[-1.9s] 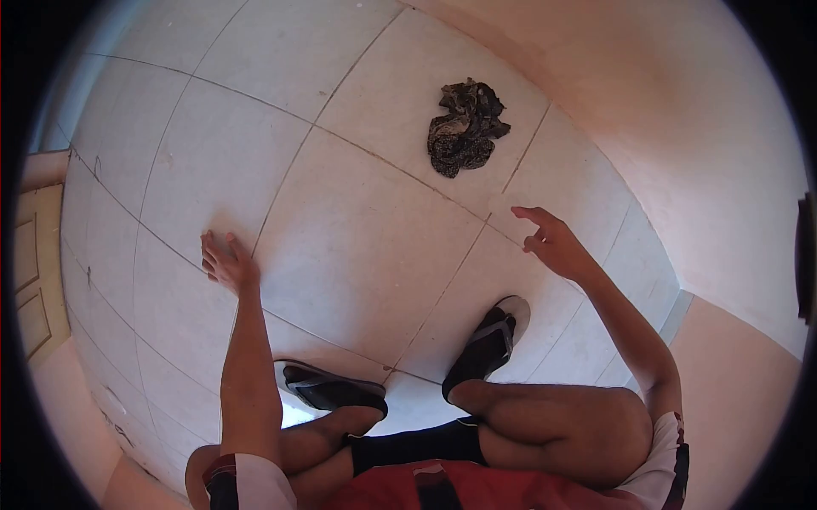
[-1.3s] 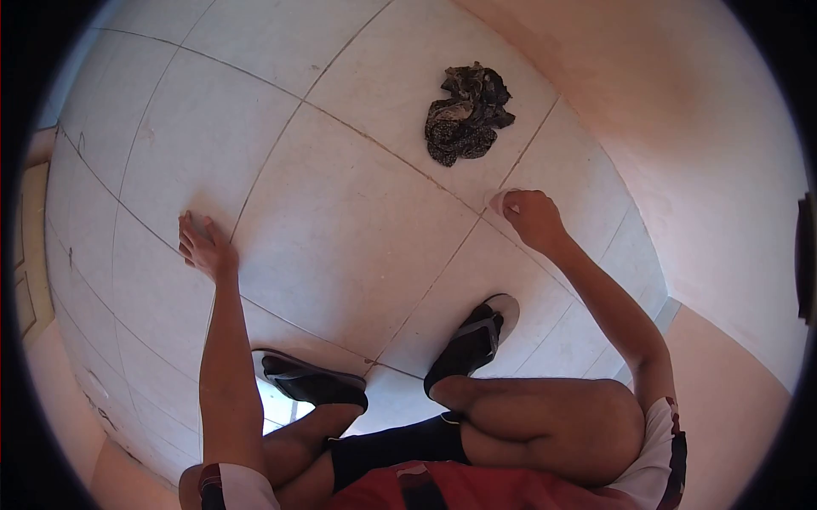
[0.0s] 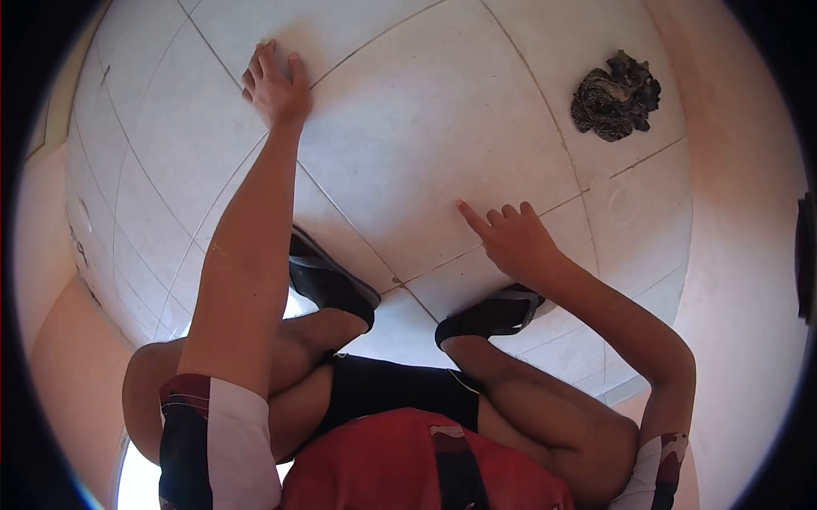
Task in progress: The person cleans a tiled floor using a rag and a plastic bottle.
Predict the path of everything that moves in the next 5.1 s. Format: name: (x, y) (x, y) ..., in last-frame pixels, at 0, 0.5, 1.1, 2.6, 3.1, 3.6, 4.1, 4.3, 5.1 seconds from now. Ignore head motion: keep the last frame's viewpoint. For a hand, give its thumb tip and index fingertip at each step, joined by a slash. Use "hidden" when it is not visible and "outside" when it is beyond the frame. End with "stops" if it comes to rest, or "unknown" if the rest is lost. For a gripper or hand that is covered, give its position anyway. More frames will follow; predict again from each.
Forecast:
right hand: (494, 242)/(467, 203) (486, 239)/(463, 205) (485, 245)/(467, 206) (499, 229)/(485, 178) (499, 241)/(483, 195) (500, 233)/(488, 183) (501, 226)/(495, 176) (499, 228)/(494, 178) (495, 235)/(491, 182)

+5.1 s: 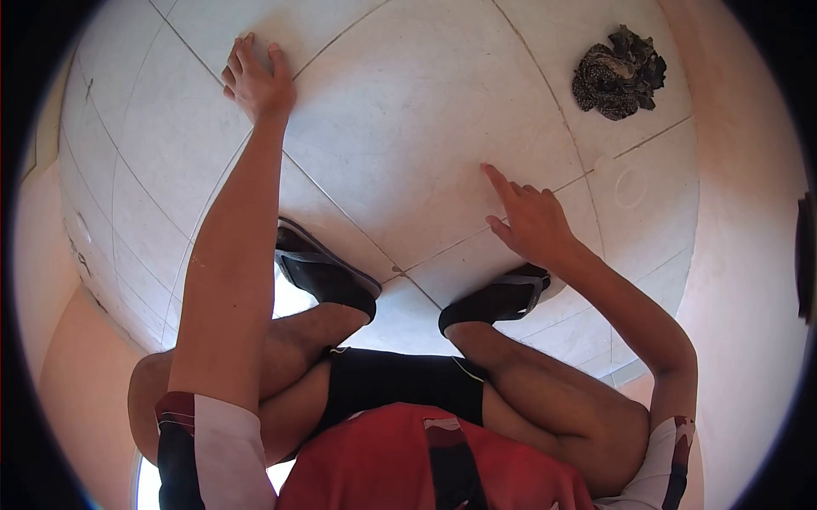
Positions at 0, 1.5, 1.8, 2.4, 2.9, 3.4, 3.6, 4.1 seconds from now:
dark patterned rag: (618, 74) (589, 55) (586, 58) (572, 65) (590, 63) (578, 67) (586, 60) (588, 62)
right hand: (496, 220)/(490, 165) (548, 129)/(539, 123) (543, 144)/(534, 138) (525, 164)/(519, 157) (550, 130)/(546, 119) (534, 146)/(533, 138) (550, 125)/(549, 113) (544, 140)/(551, 122)

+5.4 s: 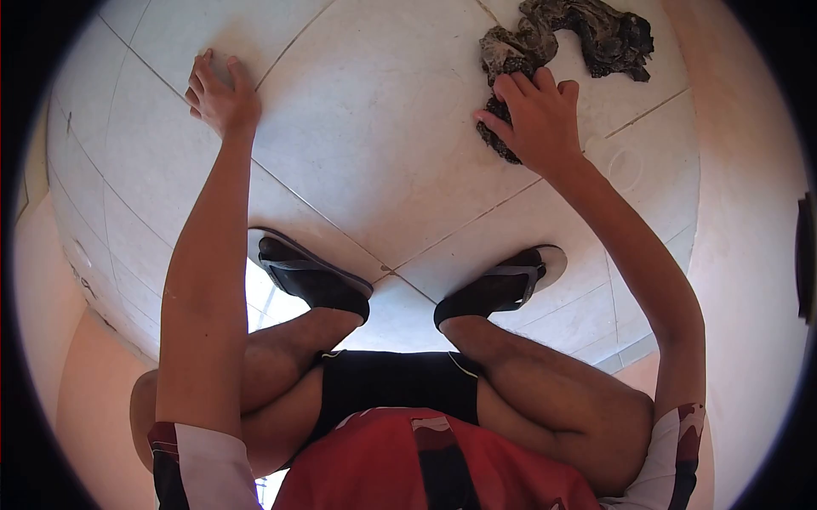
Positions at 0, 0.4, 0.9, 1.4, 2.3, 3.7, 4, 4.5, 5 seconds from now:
dark patterned rag: (543, 42) (526, 51) (522, 53) (517, 57) (501, 67) (515, 53) (582, 40) (627, 8) (679, 25)
right hand: (487, 115)/(502, 96) (476, 138)/(474, 128) (477, 151)/(474, 147) (471, 153)/(472, 147) (480, 165)/(486, 155) (501, 165)/(496, 148) (514, 43)/(513, 28) unknown

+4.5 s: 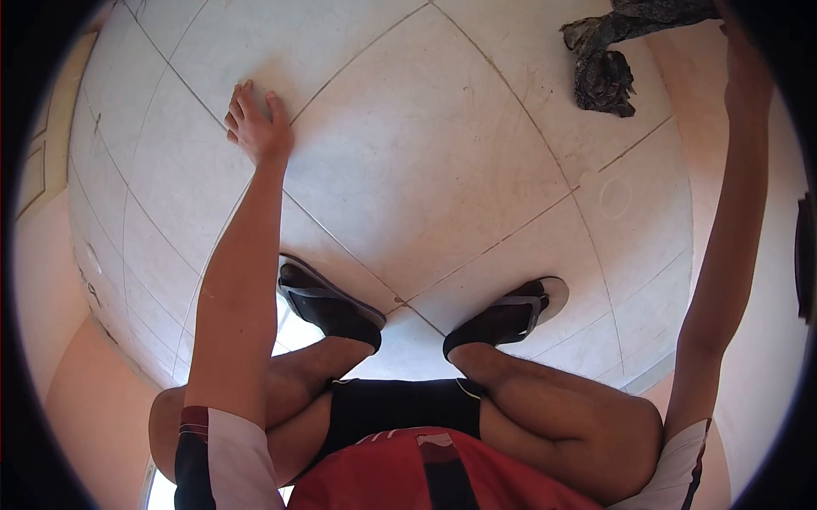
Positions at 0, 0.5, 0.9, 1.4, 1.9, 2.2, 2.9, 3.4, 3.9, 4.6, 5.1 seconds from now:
dark patterned rag: (610, 48) (656, 55) (620, 63) (620, 64) stops
small clear plastic bottle: (610, 195) (610, 195) (610, 195) (610, 195) (610, 195) (610, 195) (610, 195) (610, 195) (601, 33) (618, 56) (599, 35)
left hand: (272, 93)/(247, 82) (269, 94)/(246, 82) (280, 75)/(267, 54) outside outside outside (318, 0)/outside (322, 2)/outside outside outside outside

